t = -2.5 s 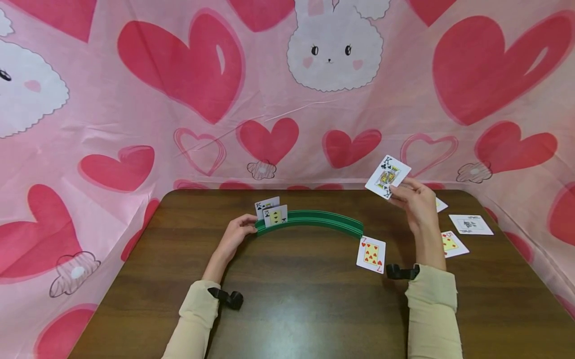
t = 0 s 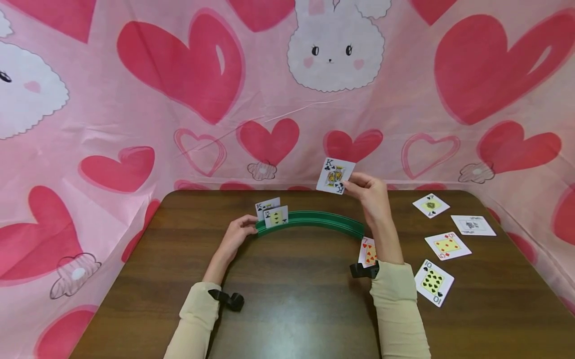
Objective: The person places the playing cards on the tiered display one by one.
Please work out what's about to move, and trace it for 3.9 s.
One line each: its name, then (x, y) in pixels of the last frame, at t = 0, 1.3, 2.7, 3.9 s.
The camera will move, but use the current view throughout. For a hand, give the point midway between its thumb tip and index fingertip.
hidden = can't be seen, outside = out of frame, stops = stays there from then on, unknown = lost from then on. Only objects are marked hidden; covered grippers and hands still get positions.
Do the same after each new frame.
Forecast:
king of clubs playing card: (335, 177) (304, 194) (295, 203) (296, 205)
right hand: (344, 177) (313, 192) (305, 202) (303, 204)

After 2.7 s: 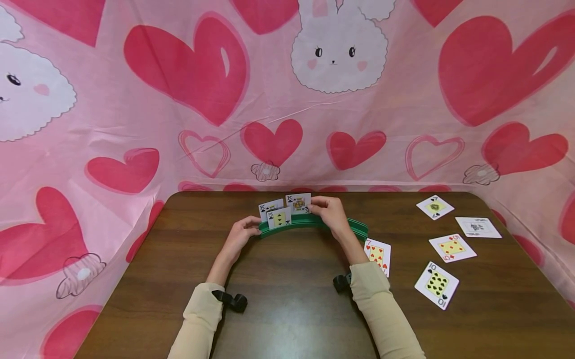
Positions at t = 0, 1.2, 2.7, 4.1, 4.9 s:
right hand: (308, 204) (306, 205) (392, 185) (487, 218) (500, 236)

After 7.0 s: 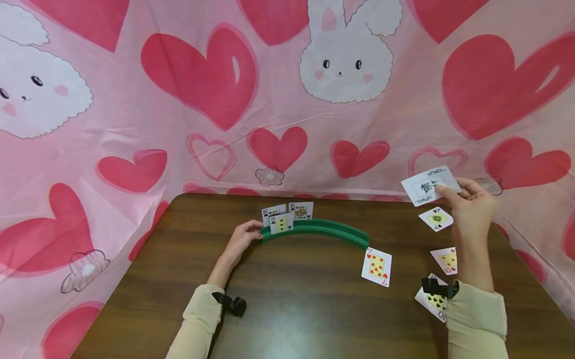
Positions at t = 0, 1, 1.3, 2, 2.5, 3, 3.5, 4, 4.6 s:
joker playing card: (430, 185) (371, 187) (355, 188) (330, 202) (319, 211) (312, 218) stops
right hand: (445, 181) (384, 182) (368, 183) (341, 195) (328, 206) (319, 213) (318, 215) stops

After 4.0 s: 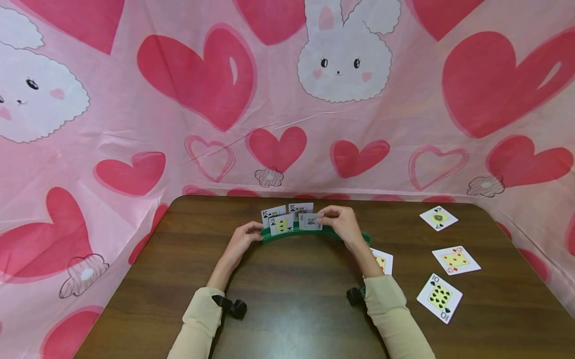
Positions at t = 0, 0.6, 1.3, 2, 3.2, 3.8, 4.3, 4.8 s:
right hand: (318, 218) (317, 219) (316, 220) (367, 199) (450, 199) (459, 214) (453, 220) (444, 227)

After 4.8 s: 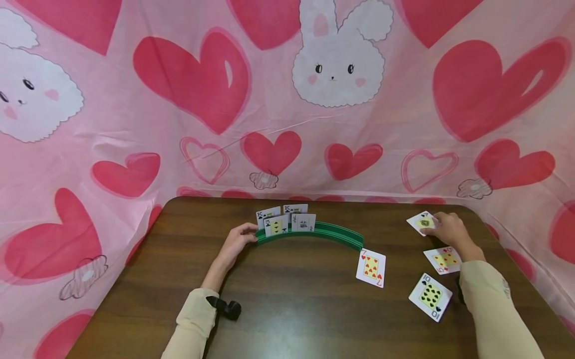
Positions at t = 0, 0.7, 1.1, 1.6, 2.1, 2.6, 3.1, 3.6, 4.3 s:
ace of spades playing card: (425, 222) (428, 207) (418, 201) (406, 206) (388, 206) (373, 201) (363, 200) (351, 204) (330, 212)
right hand: (435, 228) (435, 206) (432, 198) (419, 200) (400, 199) (387, 194) (375, 192) (361, 196) (338, 207)

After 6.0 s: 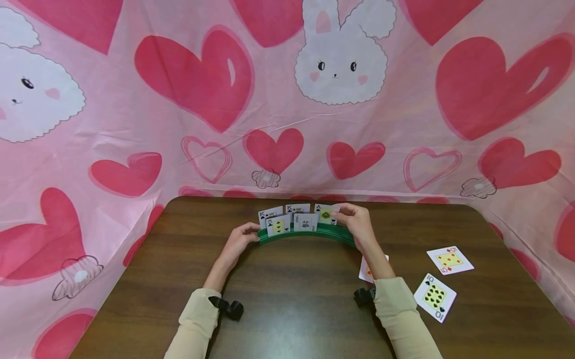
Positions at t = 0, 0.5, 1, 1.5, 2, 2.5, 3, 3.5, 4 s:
right hand: (333, 211) (338, 209) (378, 215) (399, 225) (415, 235) (420, 241) (424, 246) (425, 252) (421, 259)

